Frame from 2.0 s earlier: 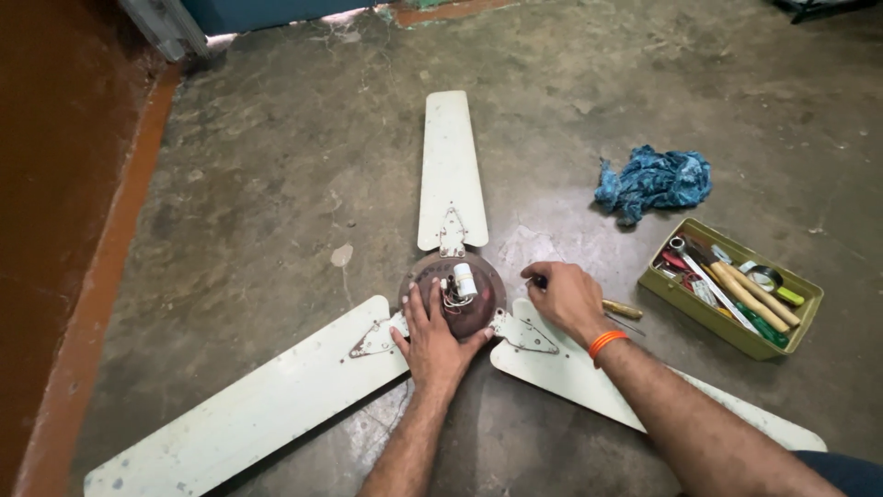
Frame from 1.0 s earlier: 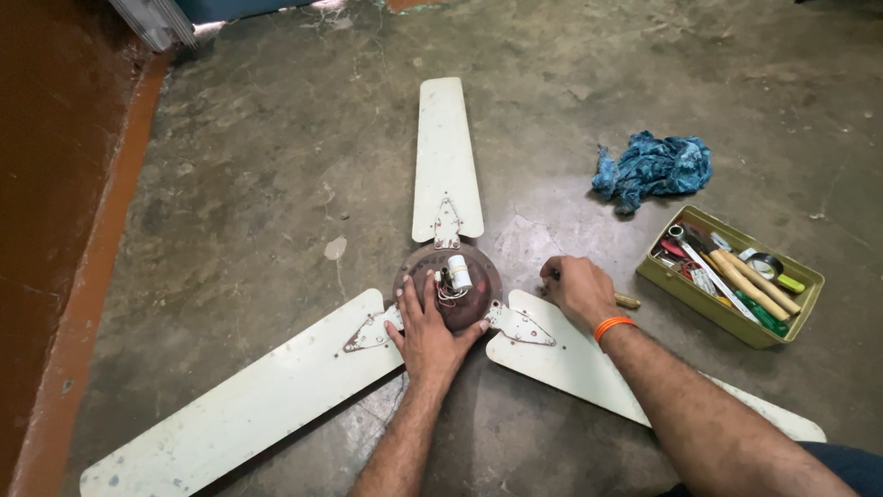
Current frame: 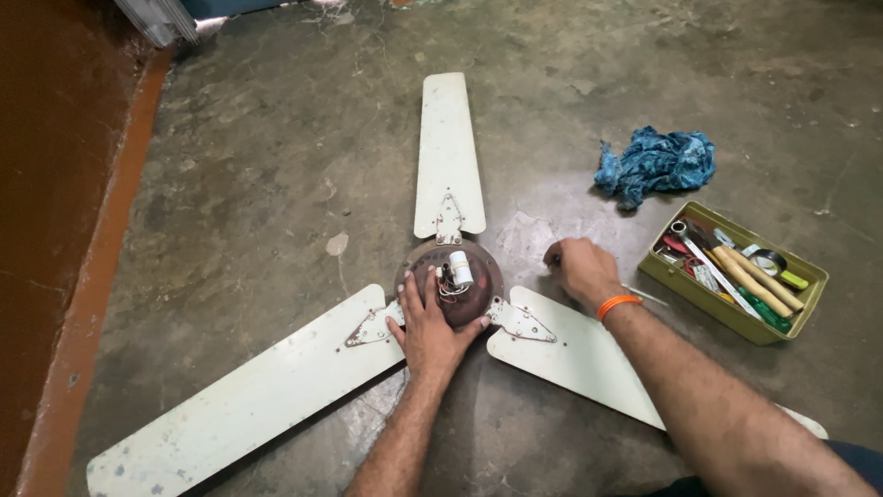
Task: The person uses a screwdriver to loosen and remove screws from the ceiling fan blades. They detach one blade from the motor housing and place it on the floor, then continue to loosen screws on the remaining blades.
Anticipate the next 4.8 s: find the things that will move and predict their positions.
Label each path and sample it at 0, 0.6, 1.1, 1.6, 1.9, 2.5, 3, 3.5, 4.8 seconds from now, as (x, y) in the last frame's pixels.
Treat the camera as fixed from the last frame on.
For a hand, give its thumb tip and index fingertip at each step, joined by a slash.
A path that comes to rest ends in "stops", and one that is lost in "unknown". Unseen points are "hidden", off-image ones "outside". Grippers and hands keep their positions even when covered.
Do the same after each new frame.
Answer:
black-handled screwdriver: (579, 269) (591, 257) (605, 223) (520, 259) (511, 265) (503, 272) (500, 275) (500, 276) (501, 290)
right hand: (554, 271)/(548, 262) (569, 255)/(565, 250) (579, 215)/(582, 201) (517, 235)/(521, 205) (497, 258)/(504, 233) (486, 267)/(502, 244) (479, 274)/(500, 247) (482, 274)/(500, 247) (485, 292)/(488, 268)

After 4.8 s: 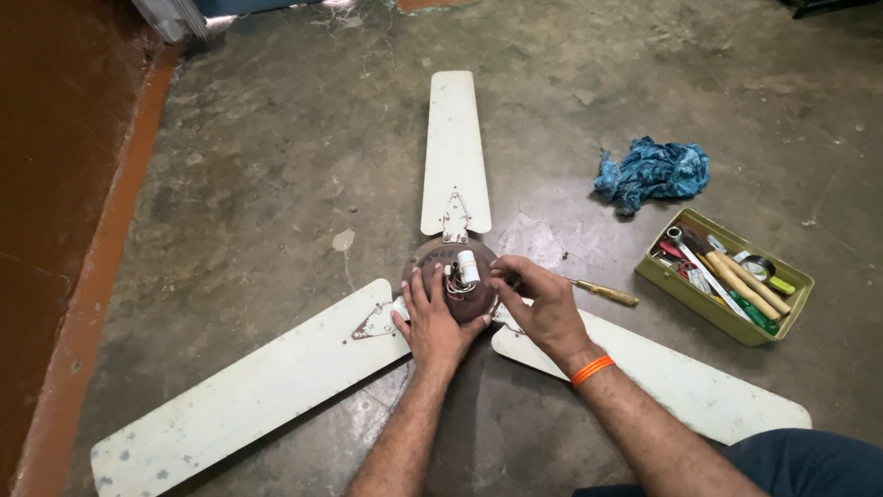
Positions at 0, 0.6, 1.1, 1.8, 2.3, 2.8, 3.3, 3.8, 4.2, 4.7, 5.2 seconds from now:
right hand: (491, 286)/(495, 263) (488, 293)/(493, 265) (492, 289)/(492, 257) (490, 293)/(491, 261) (485, 300)/(488, 269) (490, 295)/(490, 249) (495, 289)/(497, 244) (486, 293)/(482, 257) (486, 298)/(486, 265) (501, 280)/(505, 240) (499, 280)/(513, 247)

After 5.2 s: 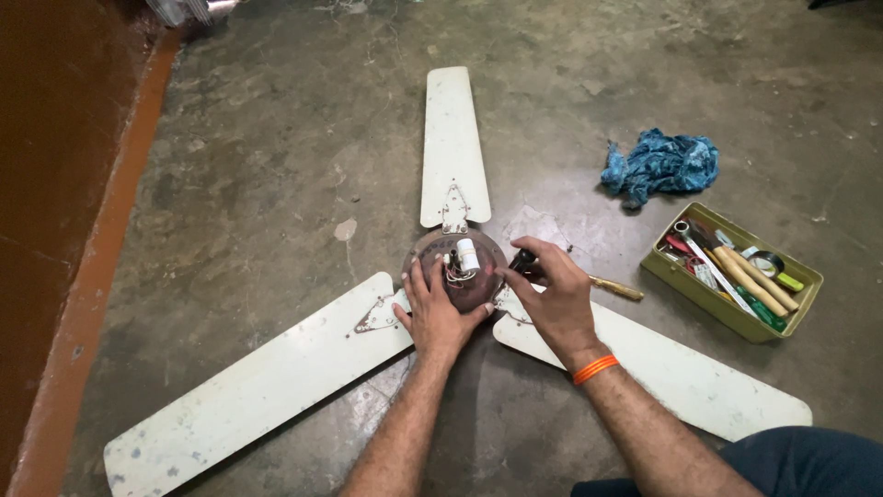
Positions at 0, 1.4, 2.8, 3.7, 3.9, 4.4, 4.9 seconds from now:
right hand: (501, 272)/(516, 239) (499, 271)/(517, 242) (497, 282)/(494, 252) (503, 271)/(508, 225) (502, 272)/(507, 234) (498, 274)/(508, 238) (492, 285)/(490, 251)

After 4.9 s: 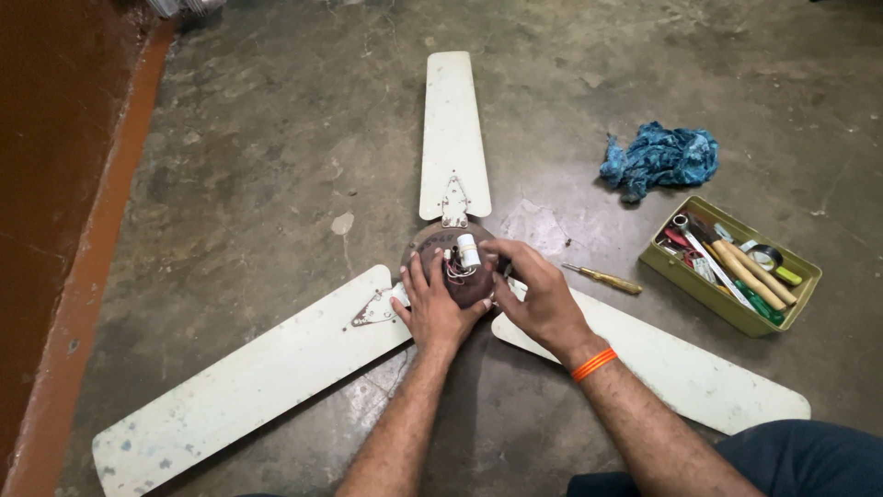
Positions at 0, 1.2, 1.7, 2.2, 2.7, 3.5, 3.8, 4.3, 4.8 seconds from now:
black-handled screwdriver: (502, 268) (535, 307) (528, 307) stops
right hand: (491, 280)/(488, 246) (491, 305)/(502, 295) (501, 304)/(497, 298) (501, 303)/(494, 296) (501, 304)/(491, 291) (501, 305)/(492, 291) (489, 303)/(494, 289) (500, 306)/(489, 287) (492, 301)/(492, 289)

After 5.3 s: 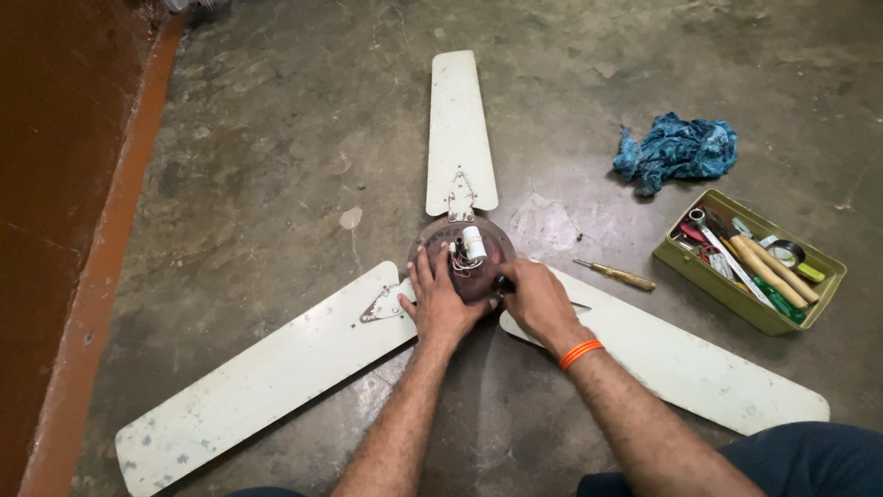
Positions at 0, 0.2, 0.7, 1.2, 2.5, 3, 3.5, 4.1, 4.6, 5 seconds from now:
black-handled screwdriver: (533, 293) (549, 274) (600, 240) (609, 227) (617, 233) (626, 306) (638, 315) (657, 323) (595, 322) (594, 324)
white fan blade: (662, 362) (662, 362) (662, 362) (662, 362) (662, 362) (658, 361) (667, 365) (683, 398) stops
left hand: (497, 306)/(442, 246) (495, 307)/(443, 245) (493, 306)/(439, 249) (491, 316)/(433, 270) (487, 315)/(430, 271) (505, 322)/(485, 322) (511, 320)/(516, 324) (533, 350)/(534, 352) (523, 338)/(511, 328) (530, 334)/(527, 331)
right hand: (510, 295)/(495, 274) (521, 265)/(512, 253) (570, 232)/(574, 234) (587, 223)/(585, 215) (574, 249)/(577, 219) (567, 366)/(542, 258) (581, 370)/(548, 269) (601, 396)/(564, 302) (568, 332)/(546, 304) (570, 331)/(551, 310)

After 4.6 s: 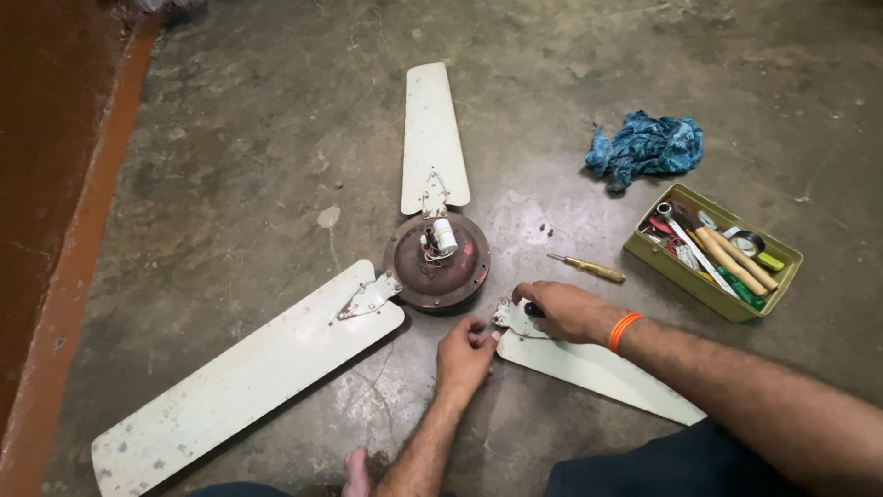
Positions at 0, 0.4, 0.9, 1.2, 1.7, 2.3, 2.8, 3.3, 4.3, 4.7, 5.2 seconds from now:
black-handled screwdriver: (563, 316) (562, 319) (563, 330) (568, 321) (578, 304) (570, 303) (578, 309) (588, 306) stops
white fan blade: (637, 378) (641, 380) (640, 392) (641, 388) (646, 377) (646, 377) (673, 385) stops
ceiling fan with brown motor housing: (436, 261) (436, 261) (436, 261) (436, 261) (436, 261) (436, 261) (436, 261) (436, 261) (454, 254) (448, 253) (445, 252)
left hand: (495, 334)/(484, 325) (503, 331)/(501, 328) (507, 338)/(510, 341) (505, 332)/(497, 346) (497, 340)/(500, 341) (492, 327)/(484, 316) (486, 322)/(487, 328) (464, 330)/(457, 331) (489, 292)/(483, 270) (490, 286)/(489, 268) (489, 283)/(488, 271)
right hand: (538, 327)/(518, 301) (540, 326)/(522, 306) (536, 328)/(523, 314) (532, 322)/(533, 309) (548, 308)/(547, 295) (548, 311)/(528, 285) (541, 304)/(526, 282) (527, 273)/(521, 252) (513, 274)/(501, 248) (504, 261)/(496, 250) (497, 260)/(493, 252)

